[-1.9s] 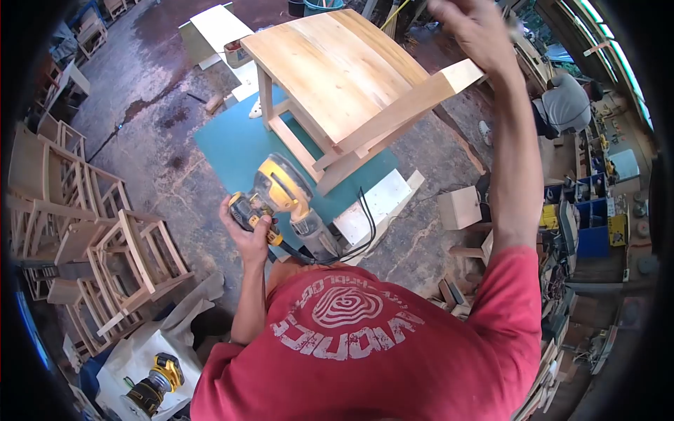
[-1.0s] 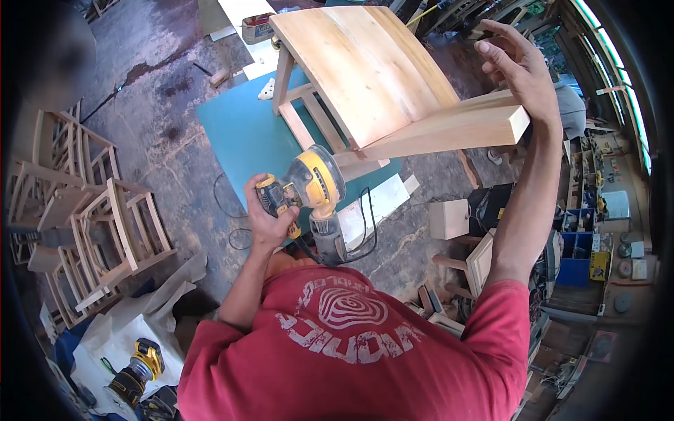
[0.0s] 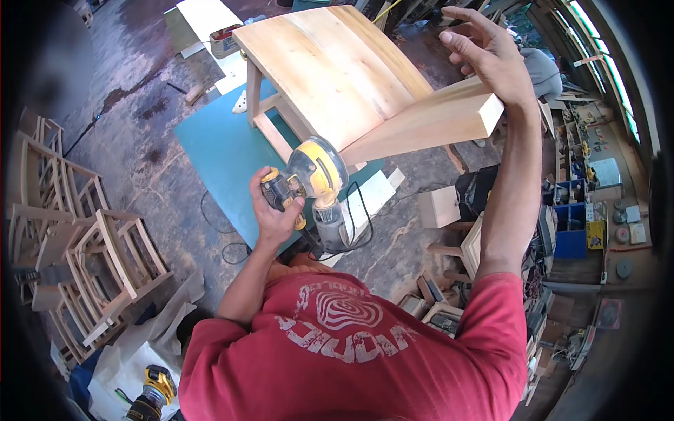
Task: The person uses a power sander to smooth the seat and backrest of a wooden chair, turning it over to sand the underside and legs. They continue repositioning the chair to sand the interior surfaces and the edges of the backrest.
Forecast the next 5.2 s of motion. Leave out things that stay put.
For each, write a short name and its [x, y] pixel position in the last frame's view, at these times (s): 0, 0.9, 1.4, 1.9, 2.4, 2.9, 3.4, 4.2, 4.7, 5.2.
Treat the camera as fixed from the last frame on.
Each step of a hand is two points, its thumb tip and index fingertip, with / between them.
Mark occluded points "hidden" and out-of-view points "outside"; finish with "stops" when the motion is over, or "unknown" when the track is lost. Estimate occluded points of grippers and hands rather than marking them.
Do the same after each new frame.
yellow and black orbital sander: [306, 179] [312, 176] [306, 169] [306, 181] [304, 180] [294, 166] [294, 151] [277, 184] [224, 216] [239, 219]
left hand: [300, 201]/[269, 168] [307, 206]/[276, 176] [301, 196]/[271, 167] [302, 201]/[276, 175] [301, 201]/[276, 175] [298, 192]/[273, 162] [293, 180]/[270, 149] [280, 206]/[255, 181] [231, 232]/[206, 212] [244, 226]/[221, 206]
right hand: [444, 37]/[445, 17] [441, 43]/[442, 17] [448, 41]/[447, 14] [447, 41]/[440, 9] [449, 42]/[439, 8] [436, 45]/[425, 17] [434, 44]/[422, 29] [440, 38]/[430, 25] [441, 34]/[431, 19] [448, 32]/[438, 16]

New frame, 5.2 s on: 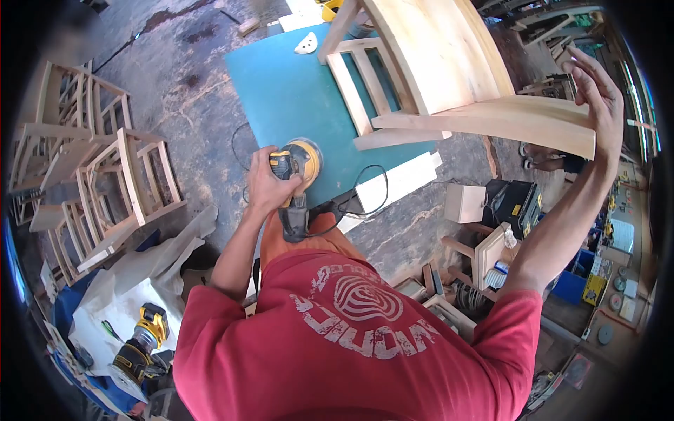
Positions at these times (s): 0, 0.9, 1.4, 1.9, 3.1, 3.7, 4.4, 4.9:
yellow and black orbital sander: [294, 168] [319, 150] [324, 147] [325, 144] [335, 144] stops
left hand: [294, 176]/[273, 149] [330, 162]/[318, 137] [333, 158]/[325, 128] [332, 158]/[326, 128] [420, 123]/[416, 116] stops

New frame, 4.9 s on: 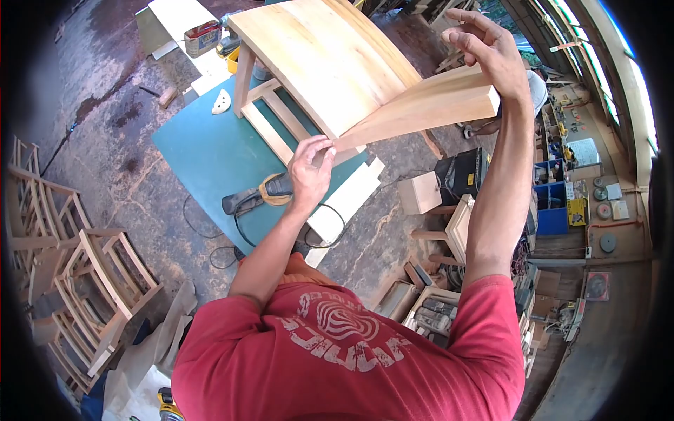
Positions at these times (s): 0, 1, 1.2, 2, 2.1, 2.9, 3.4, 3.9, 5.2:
left hand: [330, 151]/[328, 143] [171, 223]/[183, 222] [143, 245]/[156, 248] [188, 265]/[191, 259] [201, 272]/[204, 265] [434, 234]/[428, 229] [480, 210]/[472, 211] [489, 143]/[483, 149] [522, 71]/[504, 51]
right hand: [454, 38]/[448, 15] [456, 31]/[451, 11] [457, 29]/[451, 9] [525, 133]/[537, 118] [508, 190]/[519, 179] [394, 325]/[392, 325] [406, 278]/[403, 278] [435, 252]/[437, 256] [401, 80]/[401, 81]

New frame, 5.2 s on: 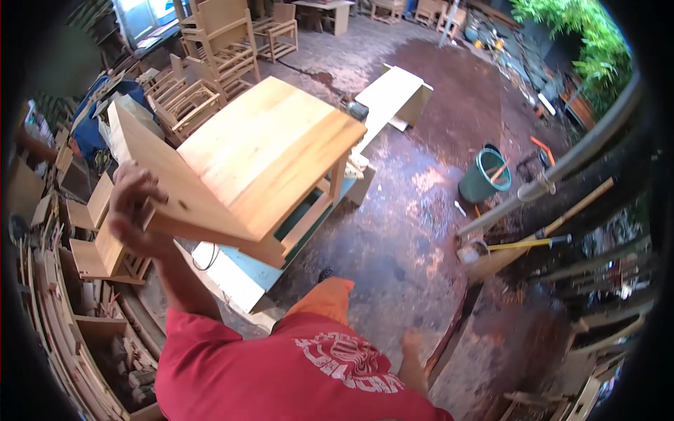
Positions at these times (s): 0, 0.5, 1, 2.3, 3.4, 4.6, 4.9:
left hand: [110, 229]/[141, 164] [120, 237]/[149, 169] [119, 238]/[149, 173] [119, 239]/[143, 173] [117, 242]/[142, 170] stops
right hand: [406, 327]/[410, 330] [399, 243]/[402, 249] [329, 98]/[334, 93] [322, 100]/[325, 99] stops

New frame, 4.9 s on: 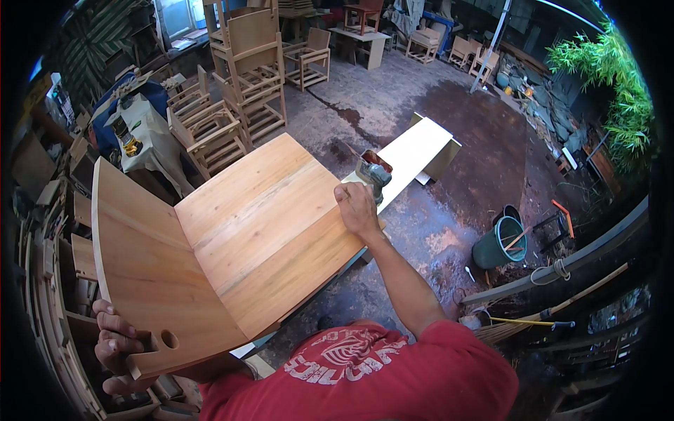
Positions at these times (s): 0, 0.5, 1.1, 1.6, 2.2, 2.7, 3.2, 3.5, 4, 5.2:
left hand: [116, 392]/[115, 341] [116, 391]/[118, 343] [116, 391]/[118, 342] [117, 392]/[118, 343] [115, 390]/[119, 342] [117, 390]/[119, 342] [118, 392]/[116, 342] [94, 378]/[116, 330] [233, 170]/[207, 167] [279, 227]/[264, 206]

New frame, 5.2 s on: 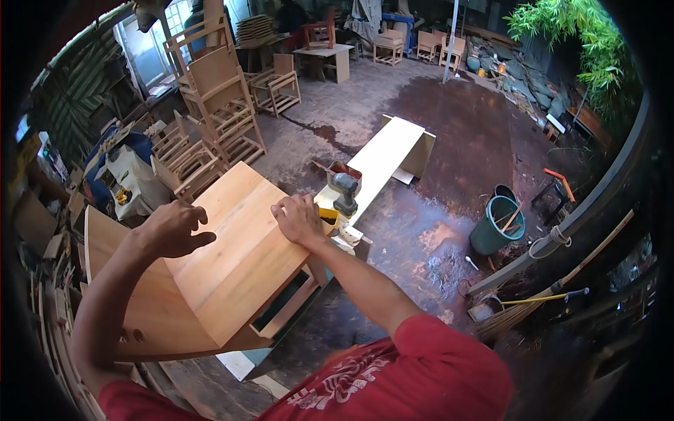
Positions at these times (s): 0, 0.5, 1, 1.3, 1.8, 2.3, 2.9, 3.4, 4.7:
left hand: [211, 239]/[200, 224] [214, 241]/[204, 226] [213, 239]/[202, 222] [211, 238]/[199, 224] [201, 239]/[194, 232] [196, 232]/[198, 227] [199, 236]/[200, 224] [200, 238]/[199, 222] [201, 242]/[201, 224]

